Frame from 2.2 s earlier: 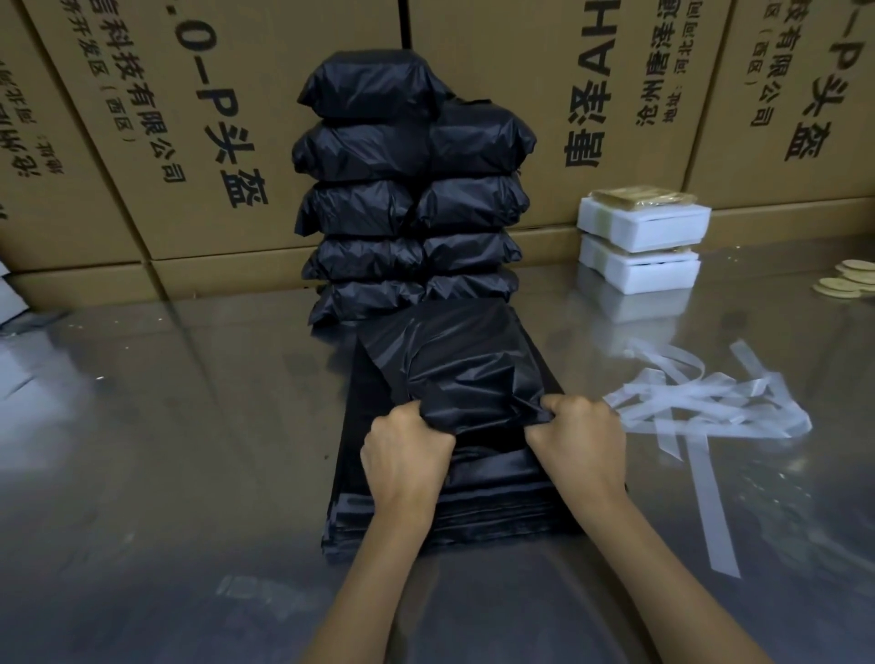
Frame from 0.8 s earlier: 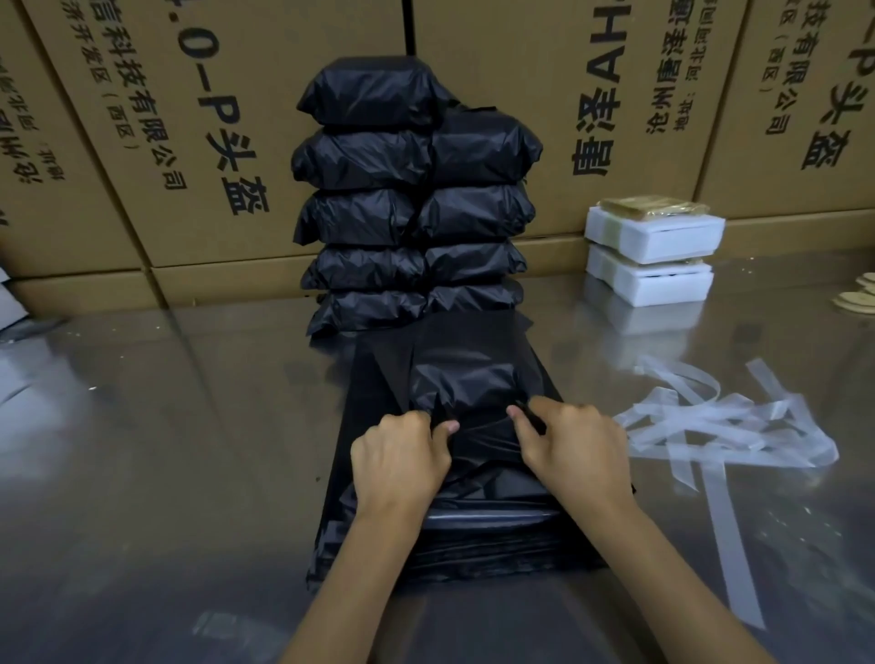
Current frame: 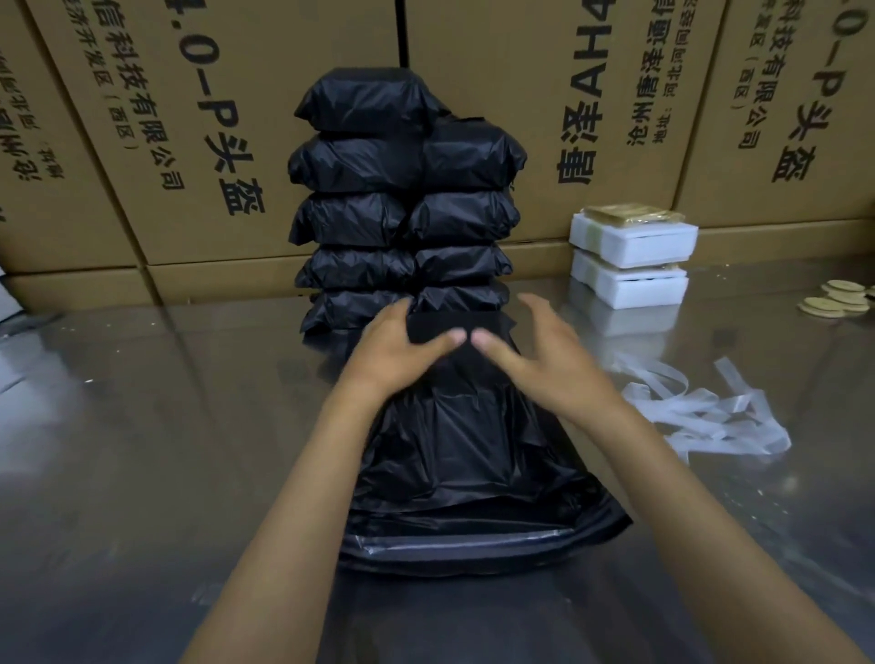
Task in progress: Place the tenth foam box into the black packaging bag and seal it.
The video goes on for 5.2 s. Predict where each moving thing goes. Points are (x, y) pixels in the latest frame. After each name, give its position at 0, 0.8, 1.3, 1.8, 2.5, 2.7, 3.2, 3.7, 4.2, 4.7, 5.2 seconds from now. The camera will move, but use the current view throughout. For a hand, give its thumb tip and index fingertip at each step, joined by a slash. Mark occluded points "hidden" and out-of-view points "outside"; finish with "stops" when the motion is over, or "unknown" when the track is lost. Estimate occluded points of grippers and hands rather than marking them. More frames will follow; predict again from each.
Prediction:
black packaging bag with foam box inside: (465, 431) (460, 407) (459, 411) (457, 433) (467, 466) (467, 466) (455, 420) (465, 417) (466, 418) (467, 412) (475, 433)
translucent adhesive backing strip: (458, 545) (450, 544) (454, 540) (449, 575) (475, 634) (475, 634) (460, 469) (470, 366) (460, 366) hidden hidden
left hand: (460, 329)/(405, 302) (456, 431)/(413, 375) (447, 436)/(432, 400) (434, 456)/(427, 419) (374, 484)/(397, 449) (311, 539)/(394, 490) (387, 452)/(401, 452) (373, 367)/(387, 363) (362, 359)/(374, 365) (391, 386)/(393, 417) (397, 401)/(387, 435)
right hand: (475, 331)/(513, 296) (469, 431)/(517, 370) (478, 427)/(512, 388) (510, 453)/(523, 415) (604, 485)/(585, 436) (629, 531)/(574, 470) (577, 484)/(561, 478) (571, 382)/(552, 365) (549, 362)/(542, 370) (535, 382)/(538, 405) (539, 396)/(538, 427)

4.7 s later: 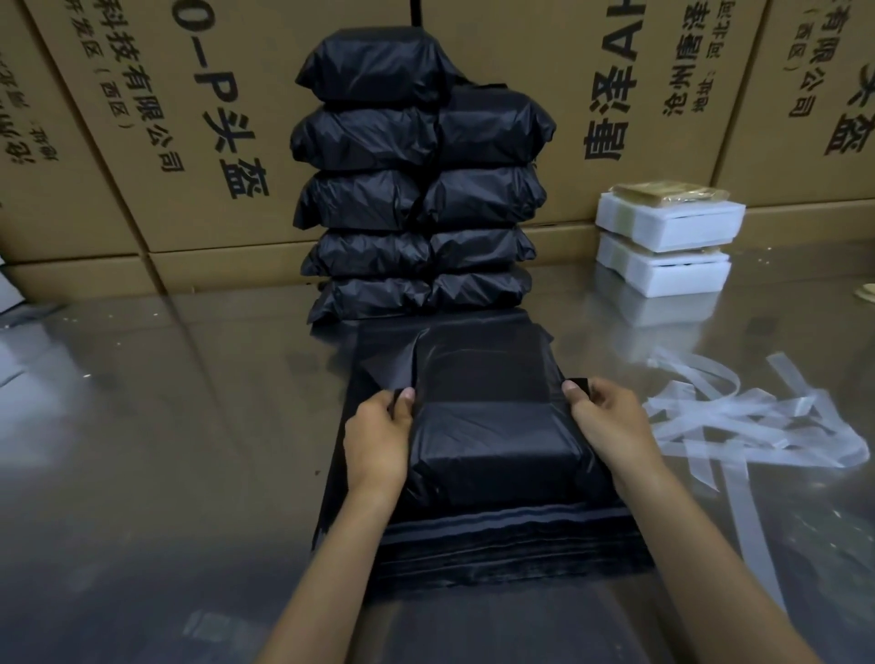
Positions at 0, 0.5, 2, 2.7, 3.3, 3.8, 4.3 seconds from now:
black packaging bag with foam box inside: (489, 415) (499, 438) (459, 444) (458, 445) (449, 442) (472, 442) (509, 446)
translucent adhesive backing strip: hidden hidden (380, 386) (379, 374) (408, 346) (456, 349) (518, 350)
left hand: (405, 386)/(408, 421) (412, 403)/(401, 443) (385, 382)/(361, 387) (395, 389)/(376, 370) (383, 362)/(376, 377) (393, 402)/(379, 423) (395, 444)/(409, 448)
right hand: (567, 381)/(570, 407) (572, 398)/(570, 432) (380, 384)/(372, 392) (385, 364)/(379, 370) (414, 327)/(407, 331) (479, 305)/(469, 306) (547, 310)/(537, 313)

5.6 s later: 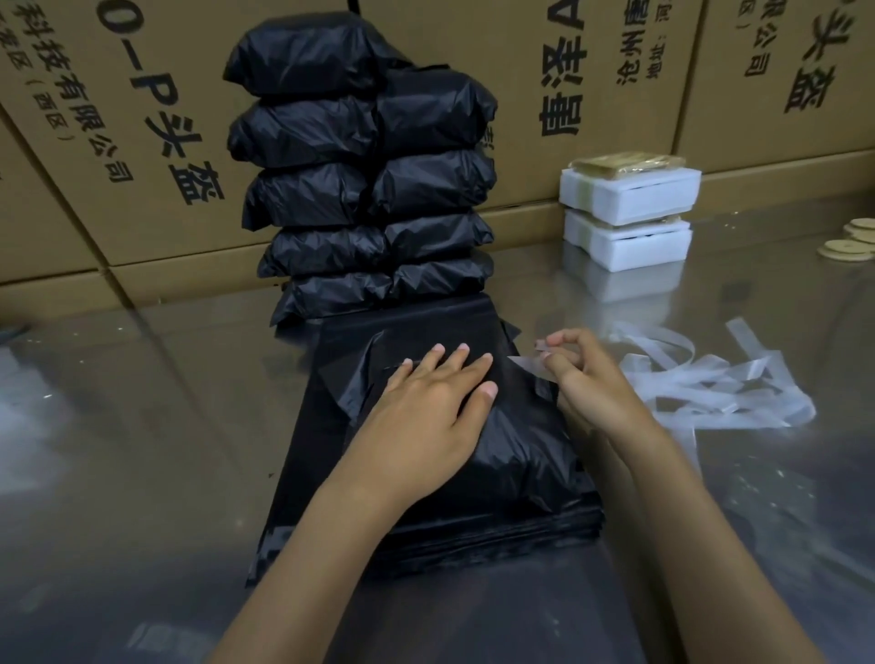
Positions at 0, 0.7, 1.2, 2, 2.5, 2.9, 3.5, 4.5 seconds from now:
black packaging bag with foam box inside: (479, 431) (481, 429) (478, 431) (489, 439) (418, 417) (424, 415) (439, 419) (445, 421)
translucent adhesive backing strip: (533, 366) (567, 379) (584, 393) (616, 408) (604, 411) hidden hidden hidden
left hand: (489, 381)/(493, 343) (545, 400)/(514, 324) (548, 402)/(515, 327) (535, 407)/(511, 325) (518, 377)/(507, 315) (481, 303)/(487, 287) (431, 300)/(425, 327) (365, 374)/(373, 402)
right hand: (544, 349)/(544, 345) (594, 364)/(611, 345) (628, 370)/(662, 342) (670, 358)/(682, 342) (639, 353)/(646, 320) (505, 344)/(507, 316) (479, 357)/(492, 323) (515, 354)/(543, 424)

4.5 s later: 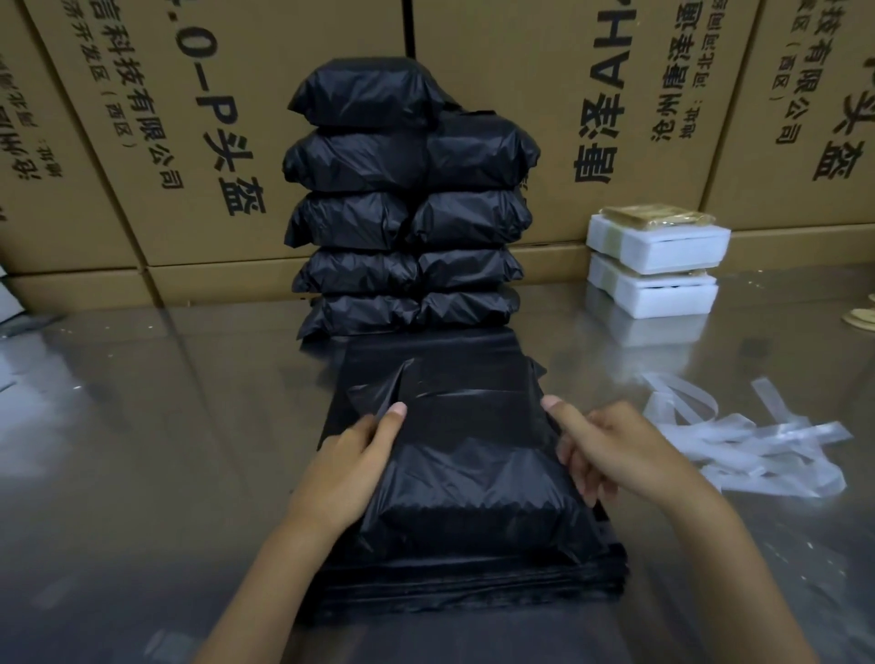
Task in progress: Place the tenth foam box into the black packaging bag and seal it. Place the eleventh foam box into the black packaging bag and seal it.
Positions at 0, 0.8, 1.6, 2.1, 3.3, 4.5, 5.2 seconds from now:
black packaging bag with foam box inside: (472, 455) (455, 410) (516, 42) (467, 88) stops
white foam box with wooden frame on top: (658, 240) (658, 240) (658, 240) (658, 240) (658, 240) (635, 292) (519, 402)
left hand: (401, 401)/(402, 428) (435, 410)/(418, 401) (493, 87)/(449, 16) (452, 95)/(416, 52) (588, 347)/(567, 331) (539, 267)/(528, 294) (431, 413)/(409, 391)
right hand: (547, 396)/(570, 469) (484, 411)/(504, 388) (518, 53)/(563, 29) (477, 83)/(501, 76) (674, 259)/(667, 276) (677, 311)/(662, 303) (588, 407)/(564, 395)

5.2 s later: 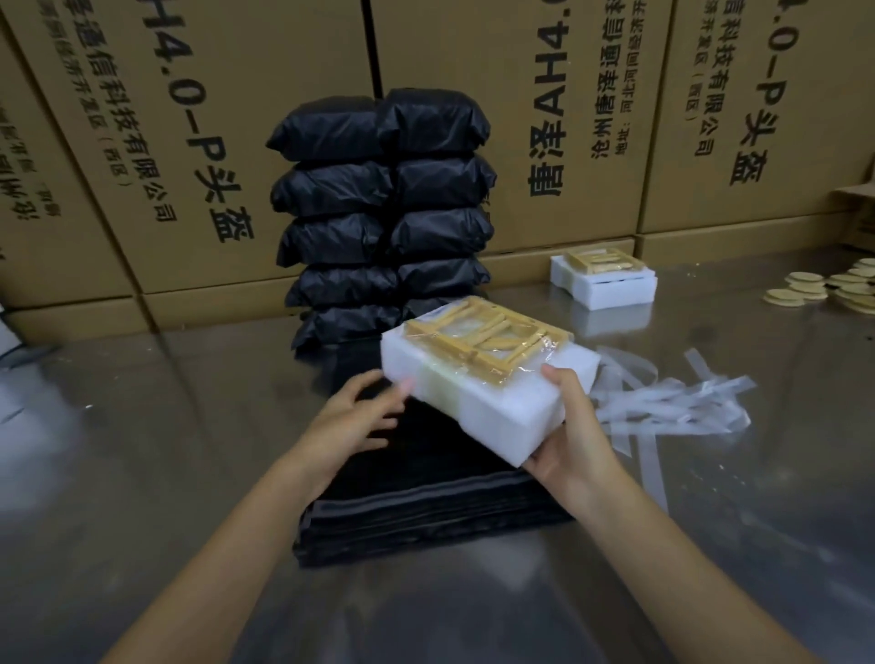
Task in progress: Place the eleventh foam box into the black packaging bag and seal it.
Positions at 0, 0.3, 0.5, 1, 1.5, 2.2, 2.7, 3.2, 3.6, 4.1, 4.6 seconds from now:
white foam box with wooden frame on top: (488, 375) (515, 398) (511, 400) (516, 401) (495, 402) (518, 417) (534, 427) (530, 454) (524, 430) (532, 417) (513, 413)
black packaging bag: (410, 445) (410, 445) (401, 416) (401, 420) (370, 411) (366, 409) (364, 386) (416, 376) (399, 377) (391, 380) (388, 380)
left hand: (416, 381)/(398, 373) (392, 491)/(401, 460) (368, 467)/(391, 452) (352, 462)/(376, 460) (336, 460)/(383, 433) (403, 409)/(413, 363) (441, 433)/(444, 350) (424, 430)/(430, 349) (404, 443)/(424, 360) (431, 453)/(431, 367) (426, 441)/(416, 357)
right hand: (538, 368)/(523, 366) (552, 389)/(541, 391) (545, 391)/(536, 389) (555, 396)/(542, 393) (580, 392)/(538, 387) unknown

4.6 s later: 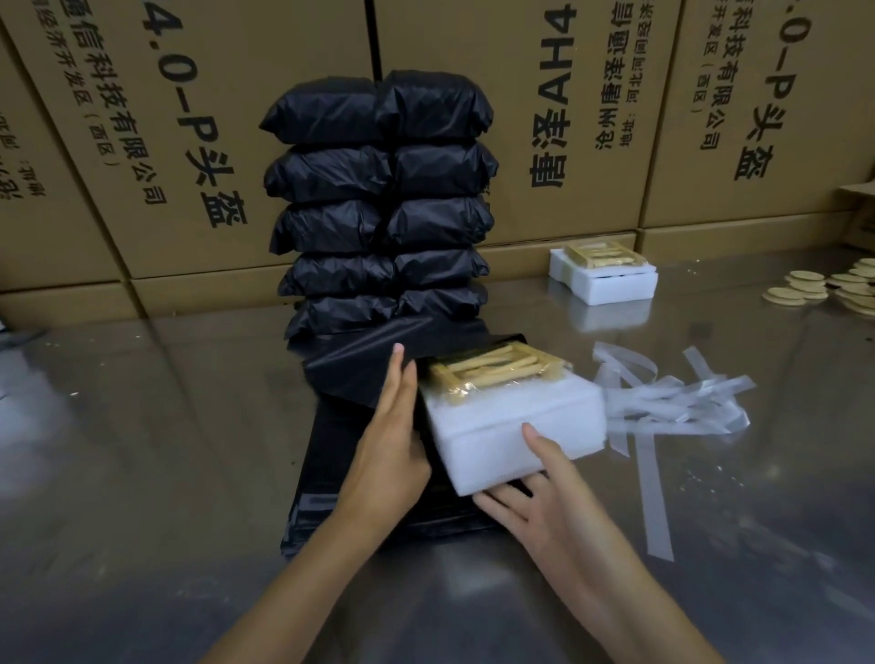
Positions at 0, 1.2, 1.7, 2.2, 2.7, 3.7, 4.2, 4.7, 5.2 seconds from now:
white foam box with wooden frame on top: (511, 411) (477, 439) (453, 430) (443, 434) (443, 434) (443, 441) hidden hidden hidden
black packaging bag: (383, 372) (419, 367) (429, 355) (424, 351) (423, 359) (428, 374) (431, 382) (434, 372) (434, 365)
left hand: (420, 437)/(412, 350) (510, 486)/(489, 407) (422, 403)/(421, 378) (357, 393)/(359, 386) (351, 398)/(359, 395) (407, 484)/(380, 412) (368, 438)/(355, 443) (377, 415)/(367, 428) (392, 409)/(370, 377)
right hand: (518, 430)/(519, 409) (540, 440)/(531, 444) (536, 428)/(536, 428) (520, 415)/(500, 382) (536, 397)/(506, 391) (488, 457)/(502, 400) (501, 425)/(517, 412) (495, 406)/(506, 409) (487, 388)/(504, 381)

